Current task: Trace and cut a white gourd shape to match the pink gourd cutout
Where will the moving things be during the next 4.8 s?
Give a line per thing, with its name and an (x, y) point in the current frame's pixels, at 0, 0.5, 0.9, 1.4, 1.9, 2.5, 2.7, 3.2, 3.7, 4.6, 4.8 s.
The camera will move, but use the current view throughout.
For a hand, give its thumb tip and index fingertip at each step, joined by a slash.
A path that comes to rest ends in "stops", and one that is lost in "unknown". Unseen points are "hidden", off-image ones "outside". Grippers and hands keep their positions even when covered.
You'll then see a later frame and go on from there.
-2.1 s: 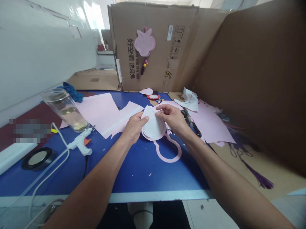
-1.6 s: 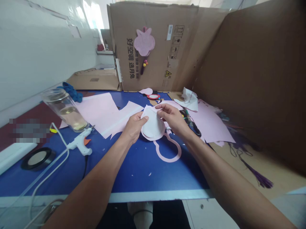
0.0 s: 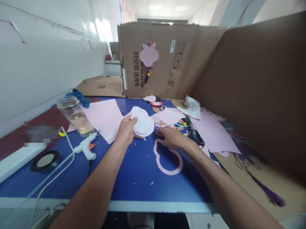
pink gourd-shaped paper outline: (168, 158) (163, 157) (161, 156) (161, 157) (162, 158) (163, 164) (163, 164) stops
left hand: (140, 116)/(140, 115) (141, 117)/(141, 115) (141, 117)/(141, 115) (140, 118)/(141, 115) (141, 118)/(141, 115) (141, 118)/(141, 115) (141, 118)/(141, 115) (146, 118)/(145, 116) (147, 119)/(146, 117) (147, 117)/(148, 119) (150, 118)/(149, 119)
right hand: (163, 141)/(157, 135) (162, 141)/(157, 136) (159, 141)/(156, 135) (160, 141)/(158, 139) (157, 142)/(154, 139) (158, 144)/(158, 143) (159, 142)/(158, 142) (154, 126)/(157, 124) (154, 126)/(157, 123) (153, 128)/(149, 128) (153, 128)/(149, 128)

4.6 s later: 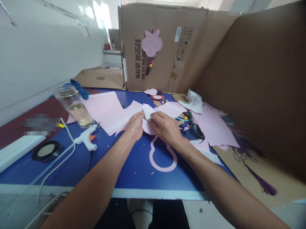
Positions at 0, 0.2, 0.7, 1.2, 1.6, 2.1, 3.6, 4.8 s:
stacked white and pink gourd cutouts: (148, 119) (148, 118) (147, 115) (148, 114) (148, 115) (154, 123) (158, 123) (155, 120)
left hand: (149, 110)/(149, 112) (152, 111)/(151, 112) (143, 110)/(144, 107) (145, 109)/(145, 107) (144, 110)/(145, 106) (156, 117)/(156, 118) (159, 115)/(159, 115) (157, 117)/(156, 112)
right hand: (154, 121)/(150, 122) (154, 121)/(150, 121) (161, 113)/(160, 114) (158, 116)/(159, 115) (157, 117)/(160, 116) (159, 116)/(158, 112) (160, 114)/(161, 116) (160, 115)/(157, 112)

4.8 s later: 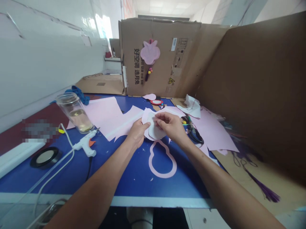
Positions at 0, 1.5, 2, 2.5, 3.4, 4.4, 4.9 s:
stacked white and pink gourd cutouts: (153, 125) (158, 127) (157, 129) (157, 129) (140, 118) stops
pink gourd-shaped paper outline: (162, 160) (162, 160) (162, 160) (162, 160) (163, 160) (164, 165) (160, 165)
left hand: (156, 122)/(155, 117) (157, 120)/(158, 123) (159, 123)/(158, 122) (158, 122)/(158, 121) (137, 113)/(136, 112) (138, 114)/(138, 112) (138, 115)/(139, 112)
right hand: (158, 120)/(155, 117) (160, 118)/(162, 120) (159, 119)/(161, 121) (158, 120)/(159, 121) (158, 142)/(155, 138) (161, 145)/(159, 143) (161, 144)/(162, 143)

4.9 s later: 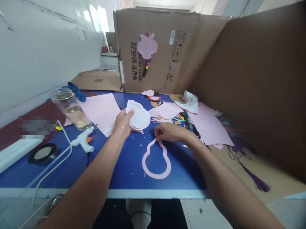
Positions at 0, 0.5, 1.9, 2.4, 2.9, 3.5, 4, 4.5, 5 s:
stacked white and pink gourd cutouts: (139, 116) (141, 118) (157, 132) (157, 132) (153, 128) (155, 130) (151, 127) stops
pink gourd-shaped paper outline: (156, 160) (153, 147) (158, 134) (158, 134) (158, 130) (158, 137) (174, 144) stops
left hand: (135, 111)/(136, 109) (141, 111)/(140, 111) (162, 125)/(160, 123) (158, 121)/(158, 122) (151, 113)/(153, 117) (154, 115)/(154, 120) (150, 113)/(151, 117) (152, 114)/(153, 117) (149, 111)/(152, 116)
right hand: (158, 139)/(159, 139) (156, 129)/(157, 129) (157, 117)/(157, 115) (155, 118)/(156, 114) (158, 119)/(157, 113) (158, 120)/(157, 113) (162, 119)/(164, 117) (155, 118)/(157, 116) (154, 120)/(157, 120)

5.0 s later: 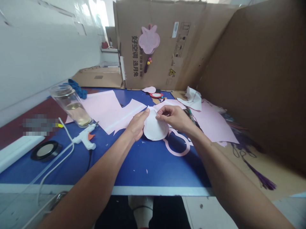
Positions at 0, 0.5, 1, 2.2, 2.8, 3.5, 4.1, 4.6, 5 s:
stacked white and pink gourd cutouts: (155, 125) (155, 126) (157, 125) (156, 122) (152, 116) (153, 117) (156, 120) (145, 111) (145, 112)
left hand: (151, 108)/(154, 113) (150, 109)/(155, 114) (159, 120)/(159, 115) (156, 119)/(156, 113) (151, 118)/(151, 112) (153, 119)/(153, 113) (156, 120)/(157, 115) (144, 111)/(144, 109) (143, 112)/(144, 109)
right hand: (156, 117)/(159, 117) (157, 117)/(160, 117) (158, 115)/(161, 116) (158, 117)/(161, 118) (161, 110)/(163, 113) (160, 111)/(160, 112) (159, 112)/(161, 113) (169, 121)/(170, 121) (172, 133)/(171, 127)

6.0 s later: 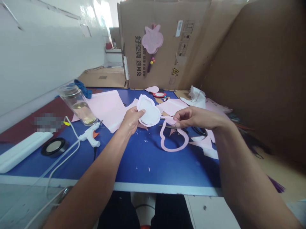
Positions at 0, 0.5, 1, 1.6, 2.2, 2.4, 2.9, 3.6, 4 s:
stacked white and pink gourd cutouts: (149, 111) (161, 122) (162, 122) (162, 121) (162, 121) stops
pink gourd-shaped paper outline: (174, 136) (163, 120) stops
left hand: (148, 111)/(148, 108) (162, 121)/(160, 118) (162, 122)/(161, 118) (163, 121)/(161, 118) (156, 109)/(160, 114) (161, 115)/(161, 117) (162, 117)/(161, 117) (160, 112)/(161, 117) (159, 112)/(161, 117)
right hand: (174, 127)/(176, 126) (164, 113)/(169, 113) (164, 114)/(169, 113) (166, 112)/(170, 111) (166, 113)/(170, 108) (165, 113)/(170, 108) (163, 110)/(166, 111) stops

